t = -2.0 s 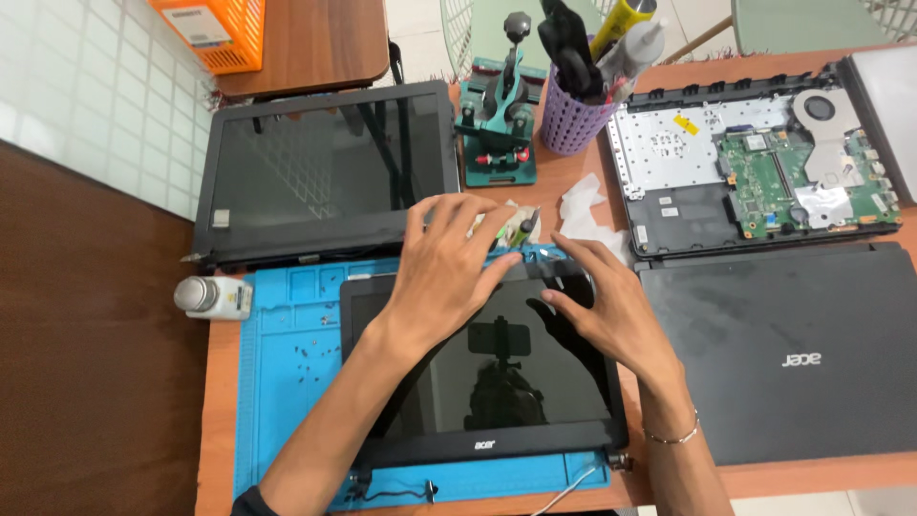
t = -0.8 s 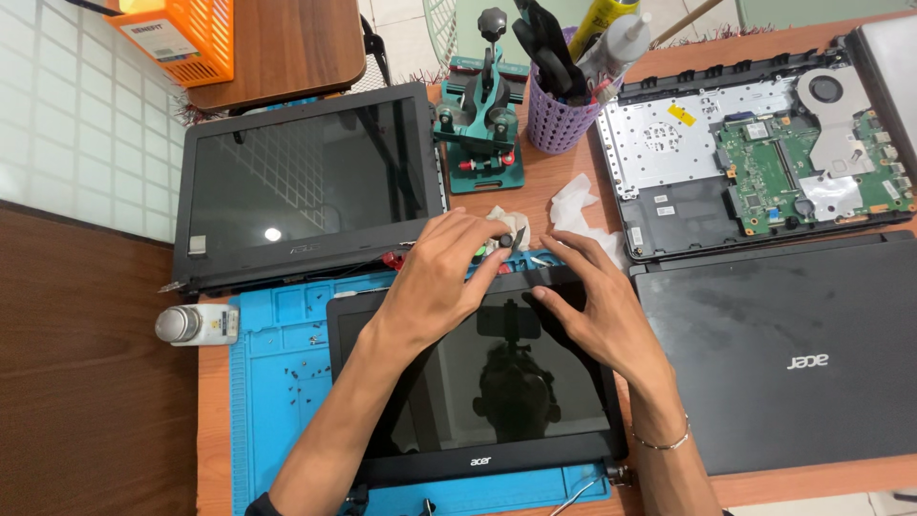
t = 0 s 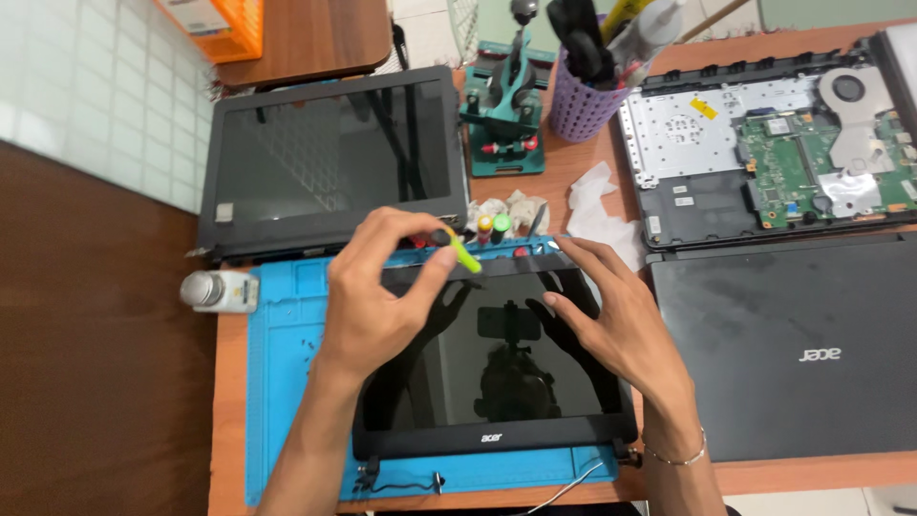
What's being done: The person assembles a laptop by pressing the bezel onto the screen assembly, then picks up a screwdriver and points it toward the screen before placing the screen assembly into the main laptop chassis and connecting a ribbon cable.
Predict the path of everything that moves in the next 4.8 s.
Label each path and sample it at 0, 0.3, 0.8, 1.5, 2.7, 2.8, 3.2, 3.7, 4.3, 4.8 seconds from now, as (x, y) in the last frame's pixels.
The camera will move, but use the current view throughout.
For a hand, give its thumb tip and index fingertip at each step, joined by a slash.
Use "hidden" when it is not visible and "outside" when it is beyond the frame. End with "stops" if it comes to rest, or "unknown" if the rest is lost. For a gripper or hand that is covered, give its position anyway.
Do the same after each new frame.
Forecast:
lime-green precision screwdriver: (464, 257) (343, 319) (270, 398) (264, 403) (282, 372) (282, 371) (282, 367) (263, 352) (259, 367) (254, 361)
left hand: (443, 250)/(430, 230) (304, 323)/(296, 306) (231, 417)/(228, 406) (229, 426)/(228, 414) (248, 392)/(251, 381) (248, 390)/(252, 379) (248, 385)/(249, 375) (230, 374)/(230, 362) (228, 388)/(227, 375) (222, 386)/(221, 372)
right hand: (547, 300)/(557, 236) (490, 336)/(495, 265) (394, 379)/(382, 315) (363, 381)/(345, 322) (364, 372)/(348, 316) (364, 372)/(350, 315) (363, 369)/(346, 313) (329, 337)/(314, 315) stops

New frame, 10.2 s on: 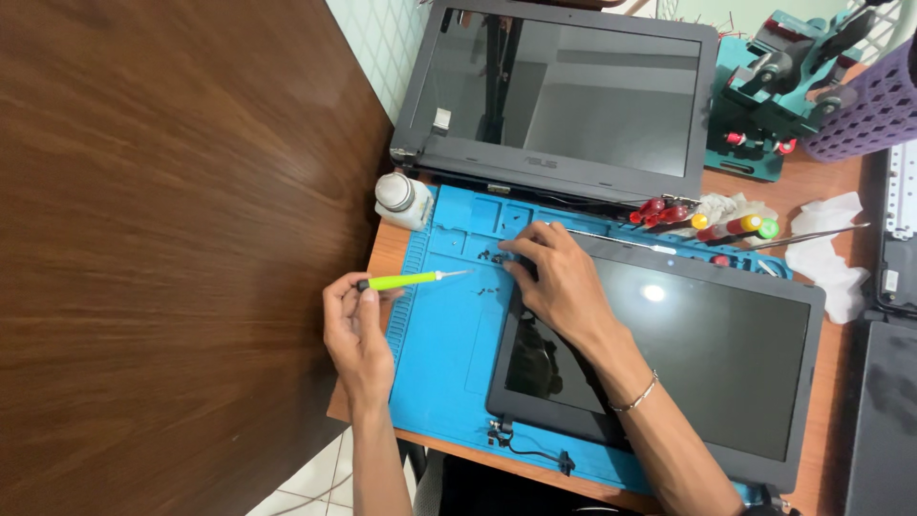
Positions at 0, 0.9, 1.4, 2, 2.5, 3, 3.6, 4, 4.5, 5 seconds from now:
lime-green precision screwdriver: (408, 280) (420, 294) (419, 264) (418, 286) (416, 272) (417, 265) (422, 280) (421, 269) (414, 275) (519, 265)
left hand: (369, 292)/(370, 278) (380, 298)/(383, 284) (380, 272)/(382, 258) (379, 291)/(382, 276) (378, 280)/(380, 265) (381, 274)/(381, 260) (383, 284)/(388, 270) (383, 279)/(383, 263) (378, 287)/(378, 271) (501, 268)/(500, 250)
right hand: (508, 268)/(502, 248) (510, 264)/(502, 250) (491, 277)/(489, 250) (502, 264)/(493, 248) (500, 274)/(494, 249) (494, 263)/(489, 247) (507, 267)/(499, 247) (490, 273)/(486, 257) (512, 277)/(509, 246) (612, 307)/(629, 268)

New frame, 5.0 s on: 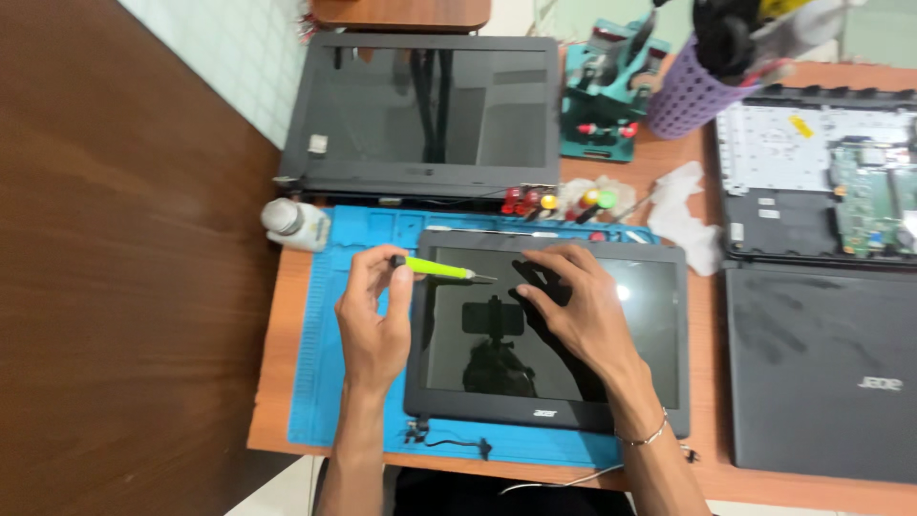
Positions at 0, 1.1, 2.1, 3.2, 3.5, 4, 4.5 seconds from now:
lime-green precision screwdriver: (441, 269) (664, 214) (660, 214) (650, 190) stops
left hand: (404, 271)/(403, 256) (670, 225)/(673, 204) (666, 224)/(671, 196) (423, 321)/(414, 310) (422, 318)/(415, 303) (428, 314)/(417, 299) (571, 326)/(570, 297)
right hand: (521, 291)/(529, 253) (674, 316)/(686, 280) (676, 312)/(688, 276) (692, 362)/(712, 317) (691, 366)/(713, 318) (693, 362)/(716, 314) (743, 360)/(756, 323)

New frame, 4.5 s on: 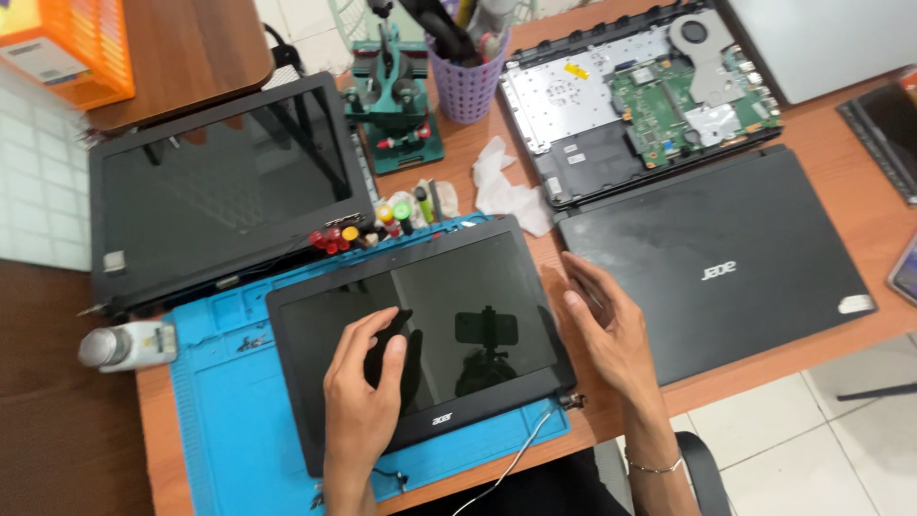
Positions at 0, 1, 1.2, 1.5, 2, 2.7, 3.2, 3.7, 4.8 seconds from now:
laptop chassis with green motherboard: (640, 106) (640, 106) (640, 106) (640, 106) (621, 41) (631, 73) (636, 106) (650, 115) (610, 253)
left hand: (396, 337)/(391, 310) (539, 189)/(533, 177) (539, 161)/(526, 144) (513, 137)/(480, 112) (520, 135)/(489, 119) (525, 154)/(495, 147) (495, 141)/(502, 162) (487, 137)/(489, 157) (395, 269)/(408, 285)
right hand: (566, 296)/(569, 258) (688, 133)/(670, 122) (722, 81)/(713, 68) (731, 55)/(752, 21) (717, 60)/(725, 53) (732, 75)/(742, 80) (749, 101)/(742, 110) (788, 127)/(765, 135) (788, 260)/(757, 250)

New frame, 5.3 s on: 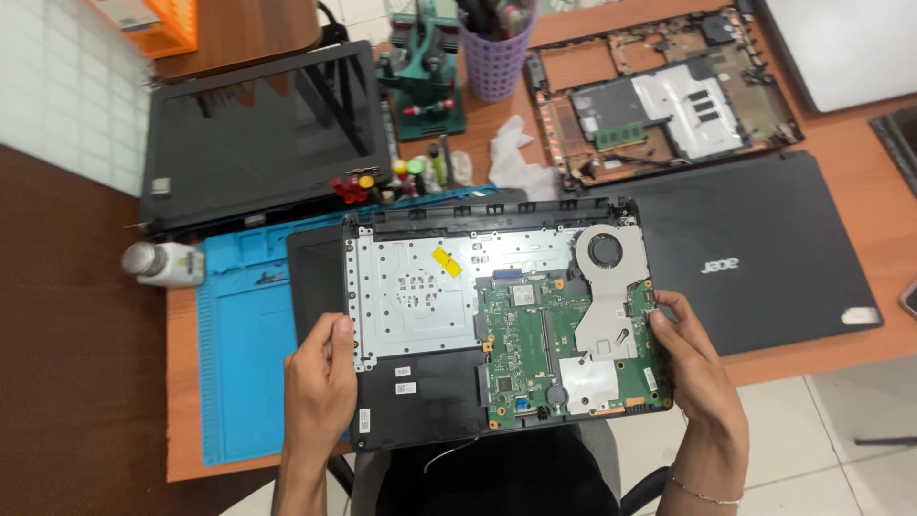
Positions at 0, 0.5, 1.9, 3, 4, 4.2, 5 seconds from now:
laptop chassis with green motherboard: (502, 321) (476, 325) (451, 352) (453, 361) (469, 371) (456, 364) (428, 280)
left hand: (344, 321)/(361, 337) (322, 349)/(347, 360) (379, 257)/(397, 265) (307, 371)/(325, 350) (310, 324)/(338, 322) (297, 336)/(324, 329) (283, 314)/(304, 301)
right hand: (658, 313)/(642, 302) (636, 321)/(613, 289) (583, 290)/(559, 270) (530, 286)/(514, 263) (520, 250)/(490, 268) (554, 241)/(526, 259) (565, 233)/(548, 205)

